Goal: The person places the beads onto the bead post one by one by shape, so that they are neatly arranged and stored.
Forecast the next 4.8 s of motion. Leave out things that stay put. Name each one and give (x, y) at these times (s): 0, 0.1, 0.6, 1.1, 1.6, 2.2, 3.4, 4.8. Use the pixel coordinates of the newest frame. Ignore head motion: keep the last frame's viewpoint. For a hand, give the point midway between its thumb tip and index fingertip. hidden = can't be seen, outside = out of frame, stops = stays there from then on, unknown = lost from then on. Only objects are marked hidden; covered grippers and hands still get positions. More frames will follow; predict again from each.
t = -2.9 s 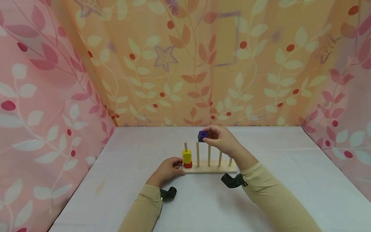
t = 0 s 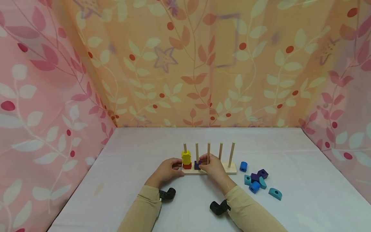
purple cube bead: (263, 174) (263, 174) (263, 174) (263, 174) (263, 174) (263, 174) (262, 162) (204, 137)
right hand: (199, 164) (199, 164) (204, 160) (222, 162) (252, 159) (266, 172) (262, 163) (205, 138)

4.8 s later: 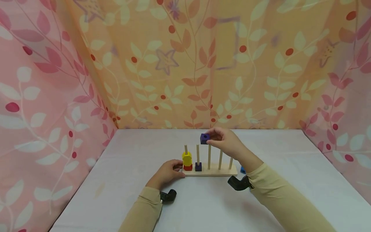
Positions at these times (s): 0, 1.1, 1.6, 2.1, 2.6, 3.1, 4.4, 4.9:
purple cube bead: (205, 139) (198, 140) (197, 145) (198, 153) (198, 161) stops
right hand: (206, 139) (198, 141) (198, 146) (199, 153) (199, 162) (200, 163) (246, 165) (254, 178)

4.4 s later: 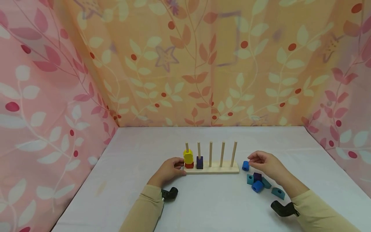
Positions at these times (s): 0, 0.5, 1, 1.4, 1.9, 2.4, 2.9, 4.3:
purple cube bead: (257, 177) (257, 177) (257, 175) (257, 175) (257, 172) (255, 152) (243, 135) (200, 138)
right hand: (248, 163) (255, 176) (254, 177) (254, 176) (257, 172) (254, 153) (243, 137) (199, 139)

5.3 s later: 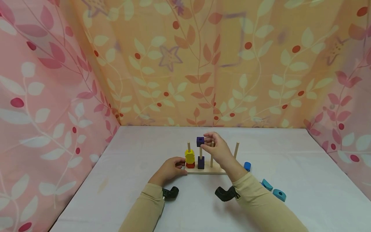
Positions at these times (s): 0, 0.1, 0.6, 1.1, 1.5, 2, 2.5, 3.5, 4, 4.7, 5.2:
purple cube bead: (201, 141) (201, 143) (201, 149) (201, 156) stops
blue cylinder bead: (248, 166) (248, 166) (248, 166) (248, 166) (248, 166) (248, 166) (247, 166) (247, 166) (248, 167) (248, 163) (248, 142)
right hand: (201, 141) (201, 143) (202, 150) (202, 157) (203, 156) (211, 156) (229, 158) (248, 167) (247, 169) (247, 163) (248, 142)

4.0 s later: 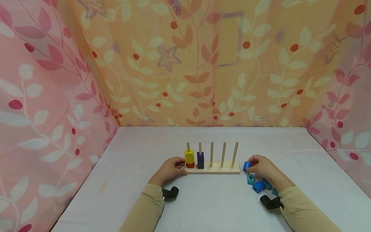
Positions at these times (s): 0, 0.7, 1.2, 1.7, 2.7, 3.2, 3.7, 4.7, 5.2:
blue cylinder bead: (247, 166) (247, 162) (247, 142) (236, 131) (214, 140) (212, 143) (212, 150) (211, 163) (211, 164)
right hand: (246, 168) (246, 162) (247, 141) (236, 131) (212, 138) (213, 139) (212, 149) (212, 160) (213, 161)

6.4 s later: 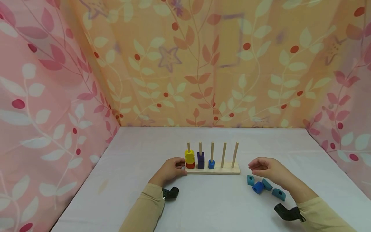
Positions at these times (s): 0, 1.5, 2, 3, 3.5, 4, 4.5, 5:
blue cylinder bead: (258, 188) (258, 189) (257, 177) (241, 143) (223, 139) (215, 138) (213, 141) (213, 147)
right hand: (249, 170) (257, 192) (254, 179) (239, 144) (221, 139) (213, 138) (212, 140) (214, 143)

